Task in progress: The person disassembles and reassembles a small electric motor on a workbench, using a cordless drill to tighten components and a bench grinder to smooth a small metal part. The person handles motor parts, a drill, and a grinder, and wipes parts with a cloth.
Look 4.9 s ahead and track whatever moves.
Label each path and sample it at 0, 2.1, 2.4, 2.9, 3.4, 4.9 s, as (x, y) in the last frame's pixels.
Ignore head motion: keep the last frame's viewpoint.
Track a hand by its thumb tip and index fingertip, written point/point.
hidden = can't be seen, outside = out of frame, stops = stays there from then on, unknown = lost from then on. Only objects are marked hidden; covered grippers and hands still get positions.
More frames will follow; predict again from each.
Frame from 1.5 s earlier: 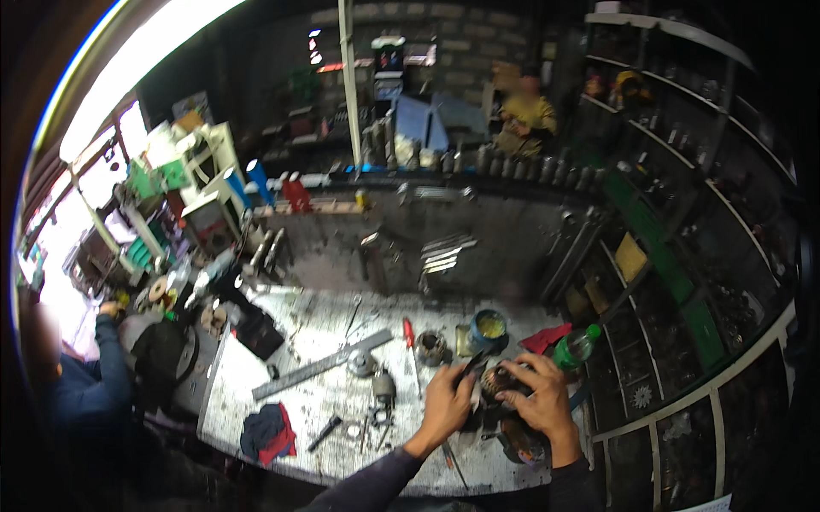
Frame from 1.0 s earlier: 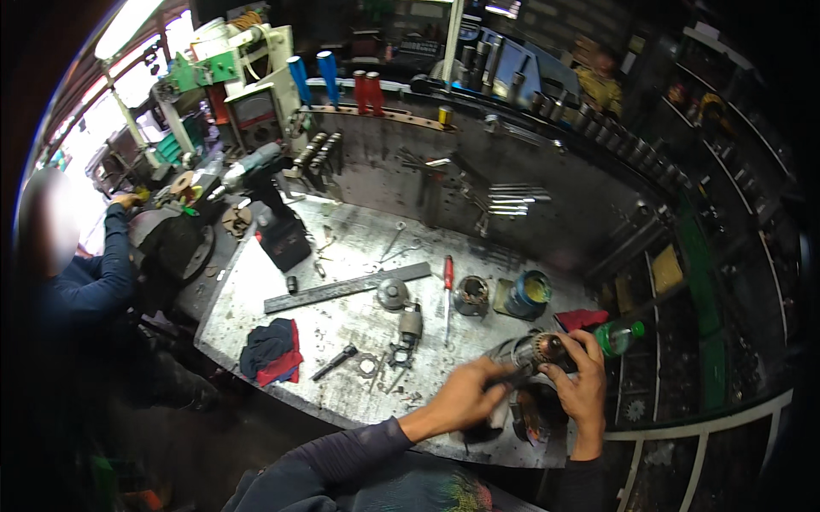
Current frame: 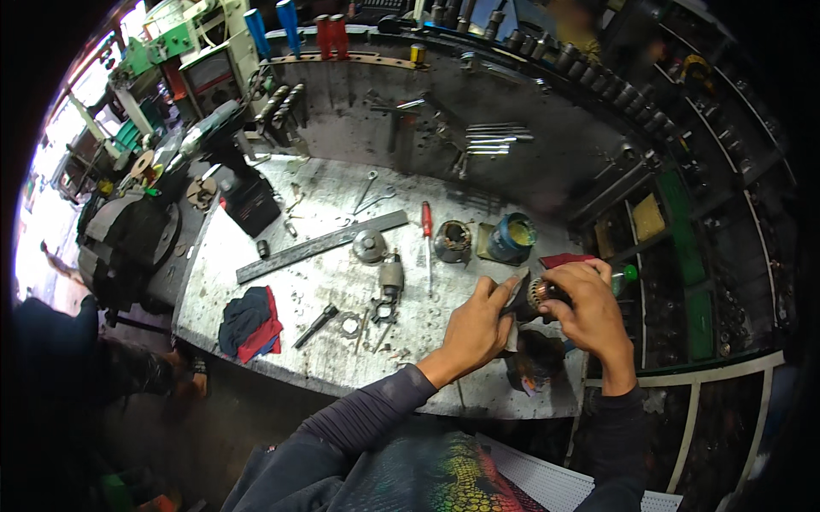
grey and black rag: (515, 314) (546, 434) (559, 388) hidden hidden (491, 400)
black cylindrical motor housing: (452, 242) (442, 239) (434, 273) (443, 399) (436, 432) (454, 381)
left hand: (510, 310)/(517, 274) (454, 253)/(431, 210) (447, 295)/(412, 226) (453, 418)/(427, 347) (441, 446)/(430, 378) (461, 385)/(428, 341)
right hand: (547, 306)/(549, 280) (568, 433)/(570, 421) (565, 389)/(581, 379) (475, 385)/(470, 373) (438, 422)/(437, 405) (498, 386)/(501, 373)

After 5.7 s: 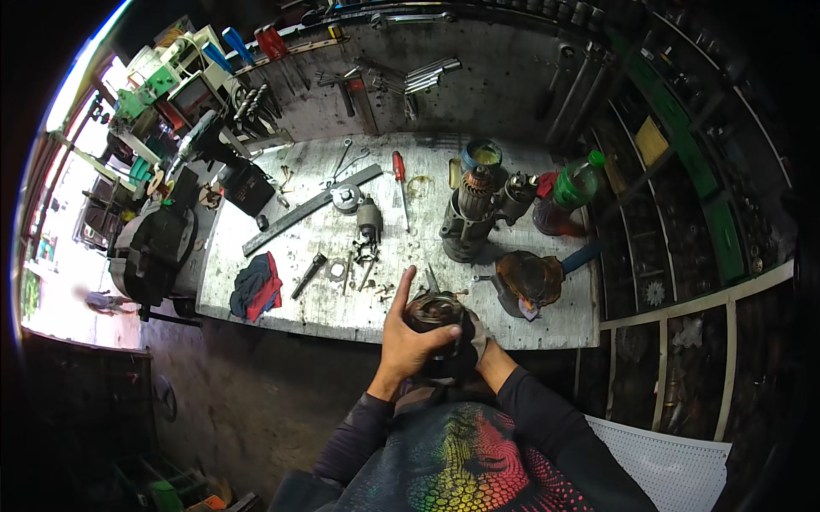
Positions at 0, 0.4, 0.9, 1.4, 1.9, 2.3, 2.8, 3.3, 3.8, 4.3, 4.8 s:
grey and black rag: (471, 343) (472, 345) (434, 336) (474, 319) (475, 310) (379, 324) (342, 341) (383, 331) (369, 328) (381, 328) (370, 343)
black cylindrical motor housing: (438, 330) (443, 319) (411, 301) (470, 317) (464, 320) (373, 297) (336, 319) (351, 317) (351, 325) (351, 332) (358, 333)
red and navy cloth: (256, 287) (256, 287) (256, 287) (256, 287) (256, 279) (345, 296) (321, 308) (330, 313) (335, 309) (339, 299) (341, 315)
left hand: (457, 329)/(413, 268) (463, 329)/(417, 257) (424, 294)/(403, 268) (452, 309)/(400, 256) (243, 282)/(245, 285) (352, 296)/(347, 291) (333, 305)/(341, 296) (340, 315)/(353, 299) (336, 304)/(354, 299) (326, 306)/(344, 295) (345, 326)/(356, 310)
right hand: (451, 303)/(426, 305) (461, 295)/(433, 292) (436, 288)/(423, 278) (499, 293)/(461, 284) (496, 297)/(448, 298) (382, 304)/(385, 282) (344, 310)/(347, 279) (369, 293)/(357, 300) (362, 288)/(363, 298) (373, 294)/(360, 309) (374, 308)/(375, 299)

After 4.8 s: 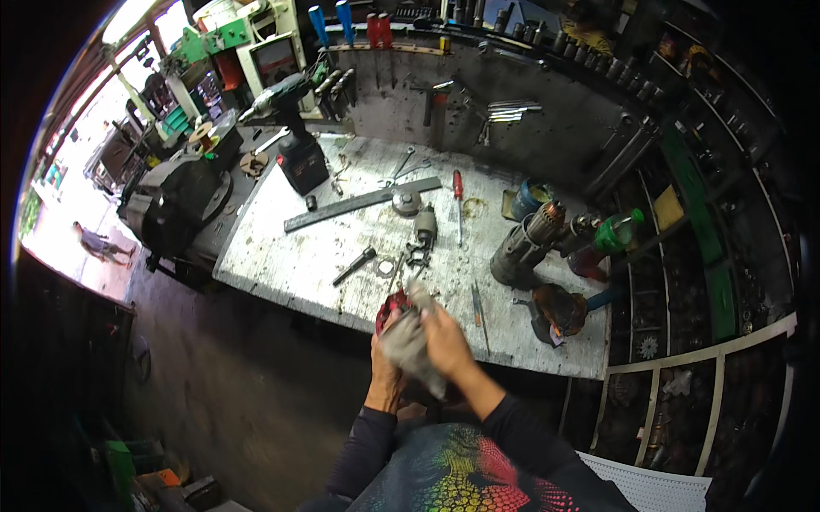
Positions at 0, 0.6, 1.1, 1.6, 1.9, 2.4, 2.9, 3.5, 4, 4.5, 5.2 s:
grey and black rag: (409, 343) (436, 335) (412, 331) (459, 314) (431, 353) (429, 350) (429, 358) (465, 369) (452, 360) (463, 342) (550, 302)
black cylindrical motor housing: (405, 330) (416, 333) (414, 325) (412, 317) (415, 319) (409, 322) (417, 334) (453, 329) (412, 323) (424, 352) (362, 286)
red and navy cloth: (391, 310) (395, 304) (411, 385) (427, 360) (383, 305) (378, 299) (402, 296) (425, 294) (432, 308) (415, 320) (345, 273)
left hand: (394, 320)/(407, 307) (396, 311)/(409, 302) (395, 305)/(411, 300) (383, 298)/(413, 296) (400, 304)/(412, 302) (387, 296)/(408, 297) (421, 317)/(424, 304) (454, 332)/(440, 301) (392, 304)/(411, 296) (442, 366)/(427, 327) (391, 296)/(353, 275)
right hand: (423, 309)/(420, 302) (431, 294)/(411, 301) (424, 303)/(414, 287) (470, 296)/(485, 283) (438, 378)/(427, 353) (426, 373)/(421, 353) (406, 379)/(409, 378) (431, 355)/(434, 350) (431, 376)/(440, 387) (471, 326)/(465, 355) (447, 307)/(442, 293)

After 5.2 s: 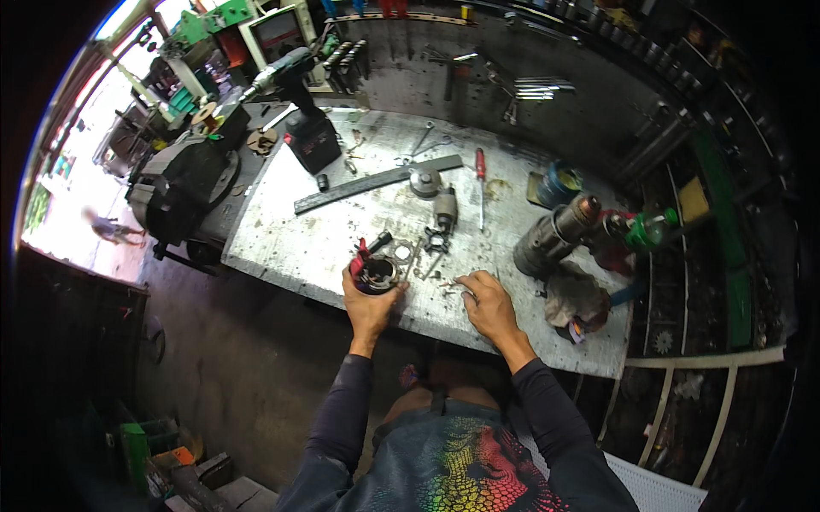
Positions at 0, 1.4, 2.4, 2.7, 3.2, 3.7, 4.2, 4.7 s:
red and navy cloth: (359, 260) (330, 252) (330, 252) (330, 252) (330, 252) hidden hidden hidden
bunch of small bolts: (447, 285) (453, 278) (257, 320) (203, 330) (150, 321) (104, 261) (85, 227) (92, 172)
small black forked lever: (437, 239) (437, 239) (432, 238) (259, 308) (177, 339) (115, 303) (102, 255) hidden
left hand: (407, 284)/(368, 261) (437, 289)/(445, 271) (329, 322)/(345, 312) (224, 318)/(251, 309) (170, 336)/(171, 328) (108, 300)/(113, 282) (101, 241)/(105, 241) (71, 197)/(73, 197)
right hand: (466, 297)/(461, 282) (447, 301)/(448, 293) (441, 247)/(443, 247) (270, 316)/(269, 303) (163, 307)/(164, 309) (101, 291)/(98, 292) (100, 231)/(100, 229) (102, 179)/(103, 177)

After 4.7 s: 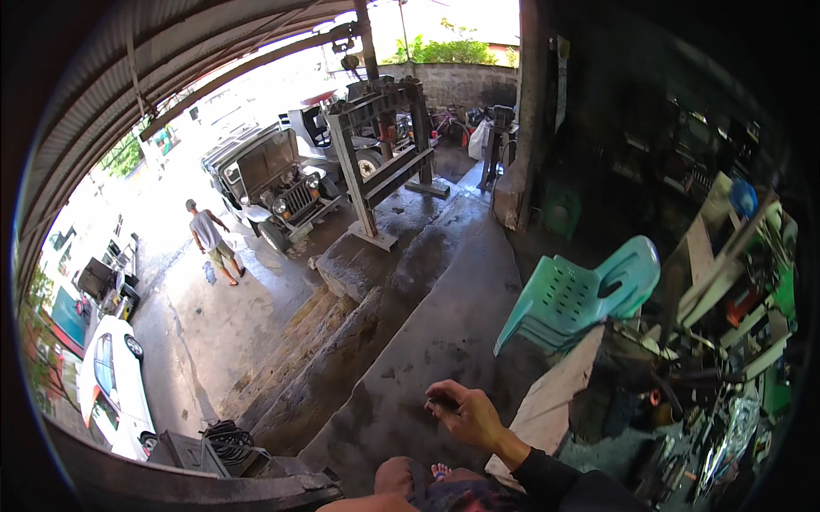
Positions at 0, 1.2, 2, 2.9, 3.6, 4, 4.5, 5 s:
bunch of small bolts: (442, 402) (437, 156) (459, 131) hidden hidden hidden hidden hidden
small black forked lever: hidden (394, 170) (454, 133) hidden (481, 127) (475, 116) (467, 103) hidden
beige power cord with black plug: hidden hidden hidden (487, 133) (488, 128) (516, 126) (475, 97) (484, 112)
left hand: outside (403, 164)/(404, 169) (459, 132)/(462, 133) (484, 129)/(482, 132) (484, 127)/(485, 128) (499, 123)/(499, 127) (469, 98)/(470, 100) (479, 107)/(479, 111)
right hand: (432, 405)/(431, 393) (434, 156)/(435, 155) (460, 129)/(462, 128) (483, 113)/(486, 115) (496, 128)/(495, 130) (525, 118)/(524, 120) (480, 98)/(480, 100) (490, 115)/(492, 114)

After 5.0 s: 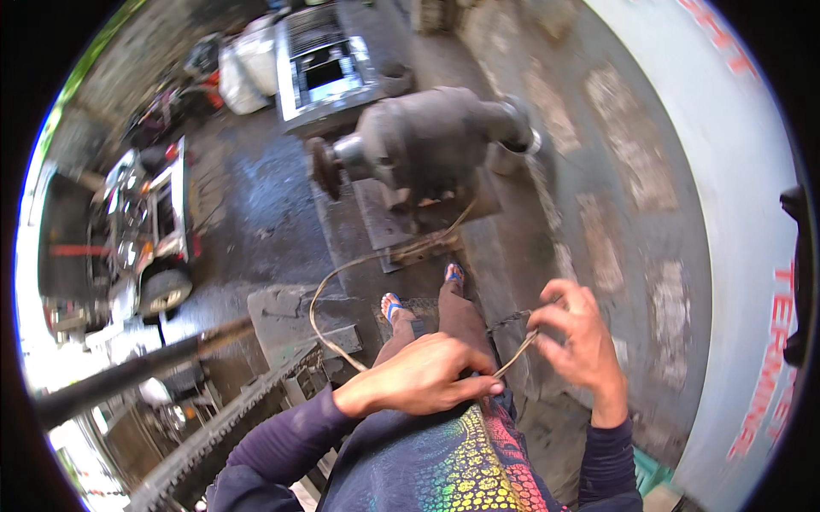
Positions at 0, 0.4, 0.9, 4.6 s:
beige power cord with black plug: (512, 360) (457, 370) (526, 414) (680, 453)
left hand: (497, 394)/(485, 384) (515, 443)/(508, 430) (476, 404)/(469, 398) unknown
right hand: (540, 336)/(539, 322) (605, 341)/(585, 333) (628, 396)/(615, 386) outside

